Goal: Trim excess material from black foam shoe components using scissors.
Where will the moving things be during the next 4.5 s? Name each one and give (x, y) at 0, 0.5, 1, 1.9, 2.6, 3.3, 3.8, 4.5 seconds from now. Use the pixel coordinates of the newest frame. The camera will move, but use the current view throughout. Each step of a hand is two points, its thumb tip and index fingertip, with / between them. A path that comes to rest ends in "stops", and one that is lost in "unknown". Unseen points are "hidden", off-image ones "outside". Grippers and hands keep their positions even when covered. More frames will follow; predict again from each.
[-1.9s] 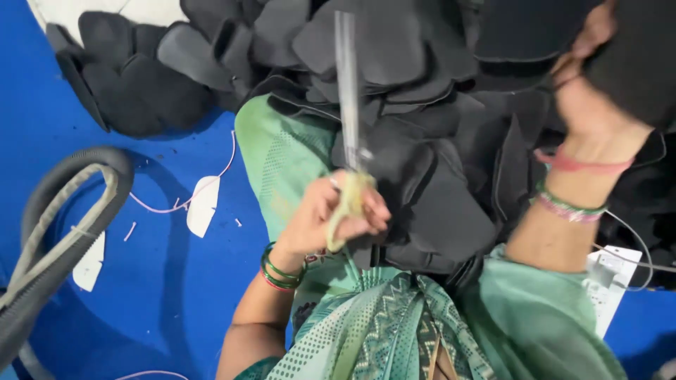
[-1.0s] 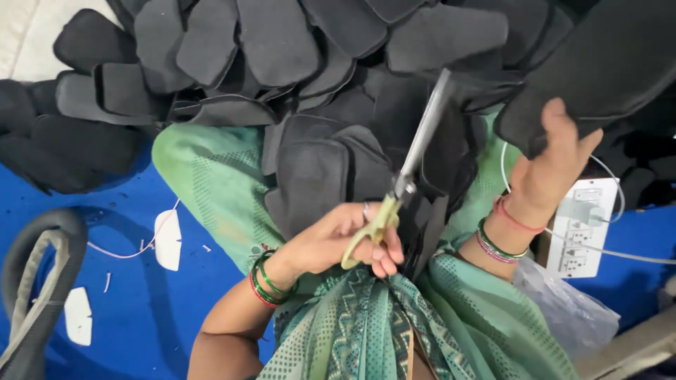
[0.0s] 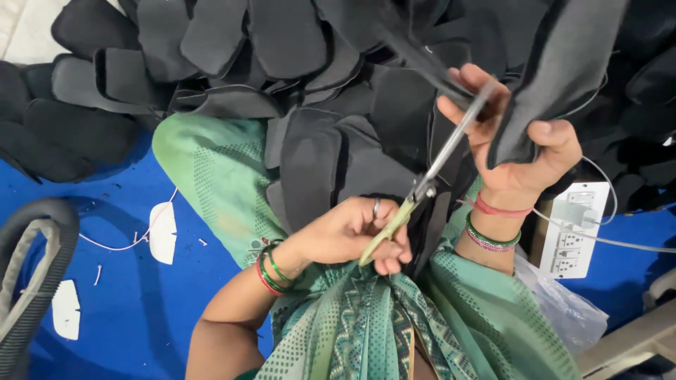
scissors with pale yellow handles: (425, 185) (165, 85) (212, 115) (297, 167) (389, 187) (367, 170) (379, 159) (369, 154)
black foam shoe piece: (555, 79) (306, 236) hidden hidden hidden hidden hidden hidden
chain of black foam pieces: hidden hidden (378, 82) (487, 8) (393, 86) (501, 16) (498, 26) (486, 28)
left hand: (397, 248)/(398, 244) (264, 154)/(256, 143) outside (342, 235)/(332, 220) (374, 263)/(377, 245) (358, 245)/(371, 228) (359, 226)/(373, 214) (344, 220)/(358, 210)
right hand: (543, 129)/(506, 86) (354, 237)/(325, 202) (325, 135)/(310, 123) (490, 25)/(503, 0) (432, 126)/(415, 50) (516, 43)/(512, 22) (528, 71)/(544, 45) (512, 72)/(525, 30)

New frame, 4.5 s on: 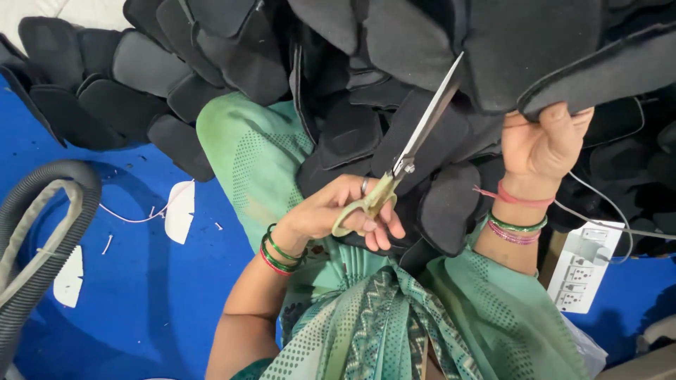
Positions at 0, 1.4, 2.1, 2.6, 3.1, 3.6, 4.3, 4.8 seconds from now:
scissors with pale yellow handles: (406, 164) (341, 150) (425, 156) (412, 169) (415, 182) (431, 173) (385, 181) (440, 180)
chain of black foam pieces: (539, 58) (530, 27) hidden hidden hidden hidden hidden hidden
black foam shoe piece: hidden hidden hidden (442, 96) (576, 54) (570, 128) hidden hidden
black foam shoe piece: hidden hidden hidden hidden hidden hidden (418, 69) (599, 68)
left hand: (371, 224)/(385, 217) (368, 215)/(369, 200) (397, 219)/(406, 212) (398, 223)/(397, 221) (389, 245)/(407, 257) (420, 228)/(417, 222) (372, 217)/(367, 207) (417, 239)/(417, 246)
right hand: (559, 105)/(578, 66) (585, 37)/(584, 32) (581, 119)/(647, 45) (467, 114)/(486, 79) (638, 35)/outside (632, 127)/(617, 117) (491, 75)/(505, 48) (661, 94)/(645, 72)

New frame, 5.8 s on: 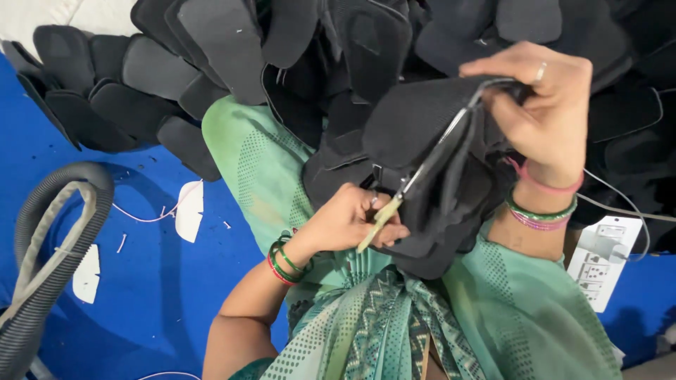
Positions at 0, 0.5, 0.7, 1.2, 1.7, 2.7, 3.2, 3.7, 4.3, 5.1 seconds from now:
scissors with pale yellow handles: (407, 188) (419, 191) (396, 192) (419, 172) (367, 158) (369, 178) (419, 165) (297, 151) (290, 141) (85, 188)
black foam shoe piece: (428, 121) (407, 121) (587, 50) (502, 145) hidden hidden hidden hidden hidden hidden
black foam shoe piece: hidden hidden hidden hidden (388, 87) (563, 61) (579, 27) hidden hidden hidden
black foam shoe piece: hidden hidden hidden hidden hidden hidden hidden hidden (398, 30) (625, 53)
left hand: (404, 234)/(393, 233) (408, 227)/(403, 222) (401, 252)/(403, 240) (409, 226)/(394, 227) (387, 197)/(380, 198) (384, 253)/(395, 240) (403, 231)/(411, 241) (341, 197)/(348, 189) (336, 186)/(341, 178) (168, 215)/(216, 193)
right hand: (494, 99)/(474, 67) (483, 121)/(472, 86) (628, 61)/(669, 33) (584, 164)/(612, 105) (472, 87)/(474, 60) (631, 63)/(647, 40) (674, 36)/(646, 35) (572, 49)/(596, 14) (406, 50)/outside (666, 29)/(664, 36)

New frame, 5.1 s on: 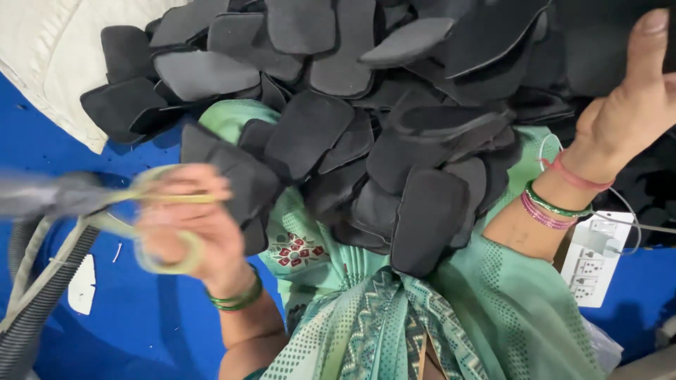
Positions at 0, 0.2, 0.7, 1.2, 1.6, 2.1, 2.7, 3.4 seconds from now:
scissors with pale yellow handles: (74, 196) (358, 177) (450, 157) (207, 169) (308, 157) (261, 142) (332, 132) (349, 131)
black foam shoe piece: (613, 47) (604, 57) (588, 74) hidden hidden hidden hidden hidden
left hand: (159, 221)/(207, 198) (384, 258)/(390, 244) (440, 223)/(444, 233) (266, 237)/(287, 222) (314, 196)/(298, 164) (227, 183)/(222, 147) (295, 164)/(287, 133) (307, 164)/(301, 128)
right hand: (652, 23)/(650, 30) (644, 40)/(648, 37) (623, 98)/(675, 93) (426, 133)/(469, 51) (491, 166)/(480, 168) (554, 109)/(529, 121) (365, 168)/(373, 123) (364, 148)/(366, 129)

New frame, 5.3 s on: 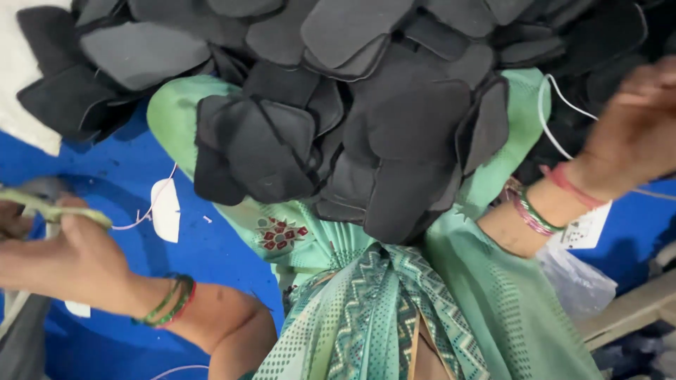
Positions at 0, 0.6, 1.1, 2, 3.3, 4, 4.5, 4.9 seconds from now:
scissors with pale yellow handles: (32, 203) (211, 121) (163, 133) (208, 125) (369, 133) (364, 167) (309, 131) (396, 152)
black foam shoe piece: hidden hidden hidden hidden outside (483, 18) hidden hidden
black foam shoe piece: hidden hidden hidden hidden hidden hidden (393, 53) outside
left hand: (81, 212)/(23, 211) (261, 155)/(225, 134) (235, 153)/(193, 130) (266, 162)/(234, 146) (365, 204)/(369, 207) (363, 234)/(360, 228) (352, 196)/(346, 194) (375, 208)/(387, 216)
right hand: outside/(672, 78) (476, 45)/(487, 39) outside unknown

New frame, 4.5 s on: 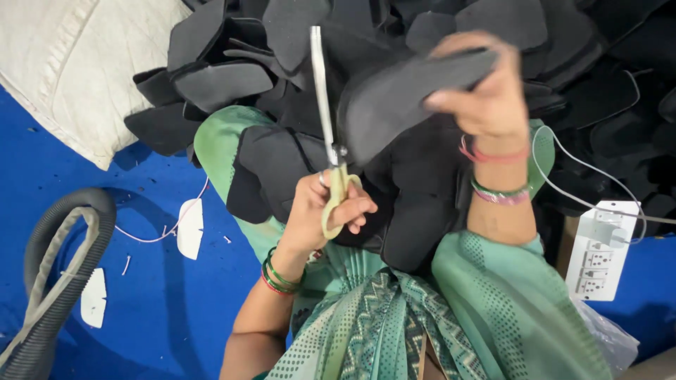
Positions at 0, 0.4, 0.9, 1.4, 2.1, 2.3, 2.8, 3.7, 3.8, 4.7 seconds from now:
scissors with pale yellow handles: (336, 153) (410, 174) (384, 157) (348, 151) (386, 185) (447, 217) (414, 185) (424, 150) (418, 149) (373, 182)
black foam shoe piece: (412, 95) (585, 28) (498, 122) hidden hidden hidden hidden hidden hidden hidden
black foam shoe piece: hidden hidden hidden (452, 114) (448, 152) (448, 152) hidden hidden hidden hidden
black foam shoe piece: hidden hidden hidden hidden hidden hidden hidden (532, 36) (518, 40) hidden
left hand: (368, 212)/(362, 211) (389, 221)/(399, 231) (389, 214)/(385, 208) (378, 201)/(373, 181) (395, 246)/(396, 215) (413, 274)/(434, 256) (400, 240)/(408, 228) (401, 220)/(424, 211) (408, 221)/(421, 207) (386, 235)/(384, 221)
right hand: (444, 96)/(459, 63) (638, 24)/(638, 7) (569, 138)/(581, 25) (455, 57)/(453, 57) (638, 57)/outside (616, 73)/(665, 59) (531, 143)/(575, 47) (583, 63)/(575, 49) (530, 96)/(533, 79) (573, 6)/outside

